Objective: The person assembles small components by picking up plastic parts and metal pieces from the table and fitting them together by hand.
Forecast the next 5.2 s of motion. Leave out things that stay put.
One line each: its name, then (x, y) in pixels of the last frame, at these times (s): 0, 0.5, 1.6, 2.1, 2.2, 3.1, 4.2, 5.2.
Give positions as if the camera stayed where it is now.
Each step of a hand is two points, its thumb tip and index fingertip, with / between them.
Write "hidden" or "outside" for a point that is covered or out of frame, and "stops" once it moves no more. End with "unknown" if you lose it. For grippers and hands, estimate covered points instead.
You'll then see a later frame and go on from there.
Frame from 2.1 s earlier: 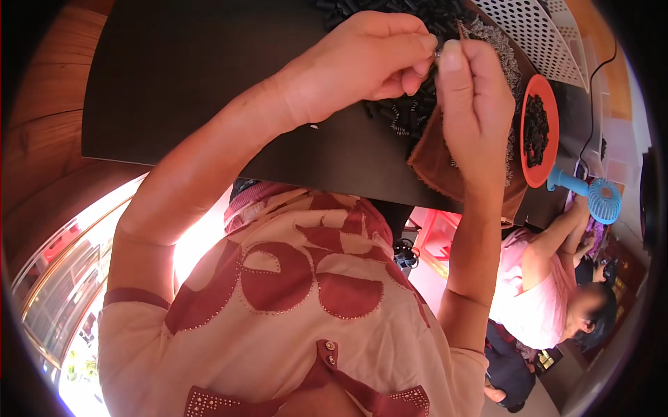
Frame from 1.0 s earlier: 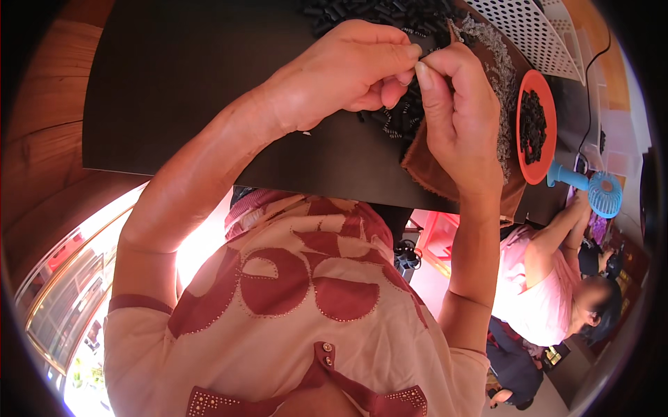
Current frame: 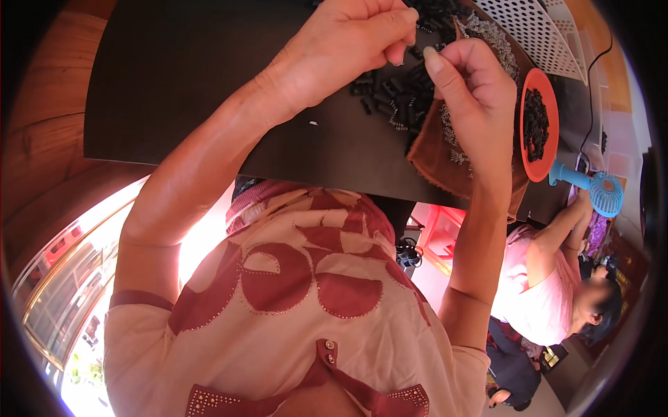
left hand: (409, 15)/(408, 42) (435, 60)/(429, 66) (427, 55)/(421, 64) (422, 42)/(423, 53) (424, 44)/(426, 53) (431, 38)/(428, 55) (435, 43)/(433, 37) outside/(267, 15)
right hand: (429, 57)/(440, 64) (446, 42)/(439, 55) (438, 54)/(437, 60) (443, 49)/(436, 56) (438, 45)/(431, 61) (441, 55)/(442, 53) (432, 57)/(445, 21) (346, 132)/(334, 112)

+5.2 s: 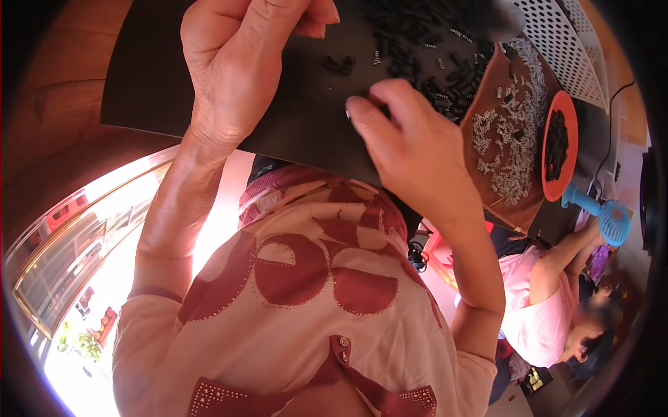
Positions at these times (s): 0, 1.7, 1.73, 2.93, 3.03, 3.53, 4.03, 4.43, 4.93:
black plastic tube part: hidden (474, 136) (476, 139) (460, 98) (460, 92) (479, 94) (488, 89) (480, 90) (477, 98)
small metal spring: hidden hidden hidden hidden hidden (515, 103) (501, 93) (489, 86) (484, 94)
left hand: outside (475, 108)/(466, 148) (478, 112)/(466, 151) (452, 67)/(455, 98) (452, 63)/(454, 94) (467, 64)/(474, 100) (479, 64)/(488, 104) (474, 65)/(479, 104) (471, 71)/(477, 110)
right hand: (375, 128)/(366, 107) (467, 146)/(487, 134) (468, 148)/(488, 136) (457, 42)/(465, 39) (467, 45)/(472, 43) (526, 108)/(526, 99) (508, 100)/(511, 100) (497, 97)/(504, 99) (491, 108)/(497, 107)

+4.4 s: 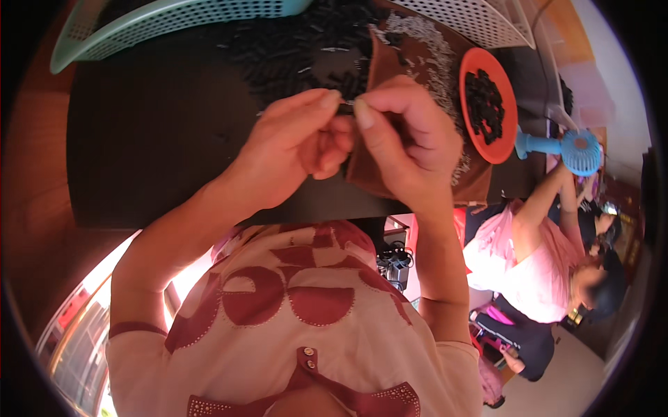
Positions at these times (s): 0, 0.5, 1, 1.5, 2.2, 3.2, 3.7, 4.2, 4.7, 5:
black plastic tube part: (343, 108) (343, 118) (344, 123) (372, 124) (349, 114) (270, 56) (290, 72) (320, 90) (329, 99) (334, 104)
small metal spring: (348, 102) (346, 112) (343, 129) (429, 97) hidden hidden hidden hidden hidden hidden
small black plastic insert: hidden hidden hidden hidden hidden hidden (334, 62) (348, 99) (345, 107) (342, 107)
left hand: (329, 87)/(349, 122) (328, 95)/(348, 128) (330, 103)/(347, 133) (358, 94)/(362, 130) (331, 84)/(338, 120) (252, 43)/(268, 72) (273, 55)/(286, 80) (302, 64)/(318, 100) (309, 72)/(330, 101) (318, 76)/(335, 106)
right hand: (362, 108)/(367, 107) (359, 122)/(363, 118) (349, 137)/(360, 132) (440, 99)/(437, 91) (411, 58)/(406, 45) (358, 72)/(357, 63) (349, 65)/(342, 55) (353, 113)/(360, 94) (349, 120)/(357, 107) (345, 119)/(351, 113)

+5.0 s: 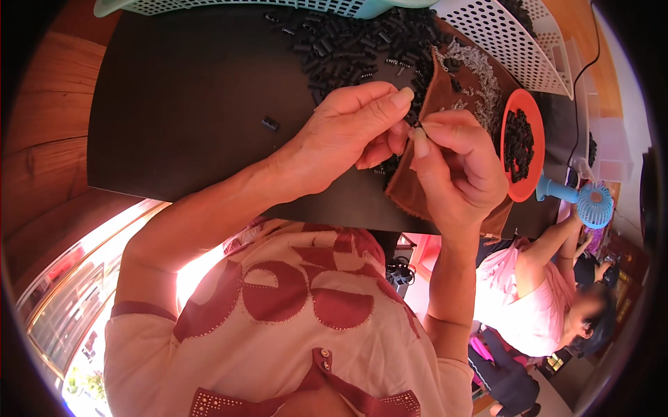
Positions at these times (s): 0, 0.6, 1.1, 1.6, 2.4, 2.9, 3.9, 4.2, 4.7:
black plastic tube part: (410, 119) (407, 121) (414, 144) (415, 150) (416, 167) (521, 136) hidden hidden hidden
small black plastic insert: (419, 124) (413, 124) (422, 152) hidden hidden hidden hidden hidden hidden
left hand: (403, 89)/(408, 120) (402, 94)/(407, 125) (414, 112)/(416, 143) (418, 120)/(411, 152) (430, 134)/(402, 163) (390, 82)/(375, 145) (299, 12)/(320, 57) (286, 9)/(310, 48) (293, 8)/(316, 46)
right hand: (417, 135)/(427, 132) (410, 130)/(421, 131) (413, 153)/(427, 152) (414, 160)/(430, 149) (394, 169)/(423, 162) (516, 139)/(521, 135) (399, 80)/(397, 72) (397, 78)/(389, 69) (394, 75)/(390, 70)

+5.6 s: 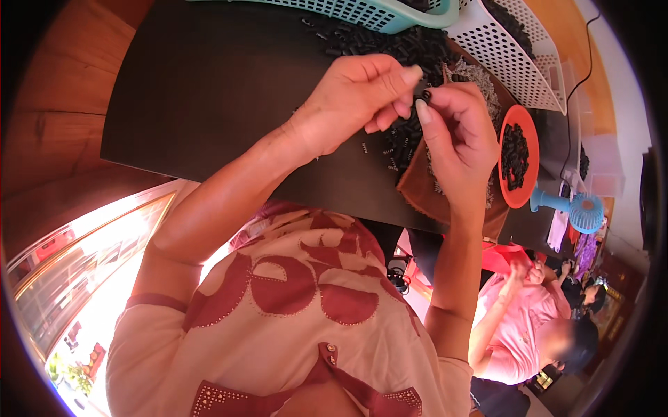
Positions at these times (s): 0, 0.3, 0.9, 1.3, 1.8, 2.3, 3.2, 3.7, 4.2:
black plastic tube part: (426, 96) (421, 93) (370, 40) (381, 51) (408, 88) (408, 95) (405, 88) (413, 97) (424, 76)
small metal spring: hidden hidden (393, 77) (403, 81) (418, 88) (418, 91) (412, 84) (478, 106) hidden
left hand: (407, 55)/(407, 95) (417, 73)/(418, 109) (356, 22)/(367, 51) (365, 32)/(375, 59) (400, 63)/(399, 91) (404, 73)/(410, 96) (400, 69)/(409, 95) (410, 73)/(413, 101) (416, 53)/(416, 86)
right hand: (421, 104)/(432, 94) (419, 100)/(426, 89) (408, 79)/(412, 78) (409, 80)/(415, 79) (422, 98)/(427, 95) (425, 100)/(424, 93) (413, 92)/(418, 90) (485, 113)/(483, 111) (470, 125)/(470, 116)

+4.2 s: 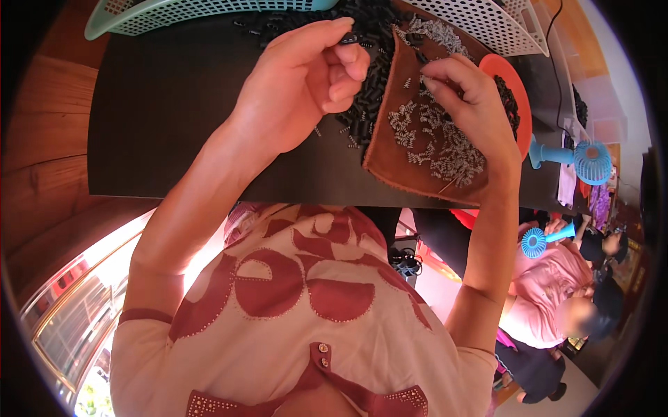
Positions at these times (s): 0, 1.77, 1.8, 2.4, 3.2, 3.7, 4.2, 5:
black plastic tube part: (349, 39) (362, 65) (362, 65) (355, 73) (376, 92) (377, 87) (367, 71) (359, 49)
small metal spring: hidden hidden hidden (438, 129) (381, 88) (385, 85) (458, 120) hidden
left hand: (334, 18)/(342, 52) (354, 46)/(355, 75) (352, 46)/(354, 76) (345, 52)/(344, 85) (364, 72)/(379, 96) (367, 68)/(371, 98) (360, 54)/(362, 82) (329, 16)/(345, 48)
right hand: (433, 83)/(432, 72) (455, 138)/(454, 131) (454, 140)/(453, 134) (446, 137)/(448, 132) (393, 88)/(389, 84) (395, 89)/(393, 84) (462, 123)/(461, 126) (435, 89)/(437, 81)

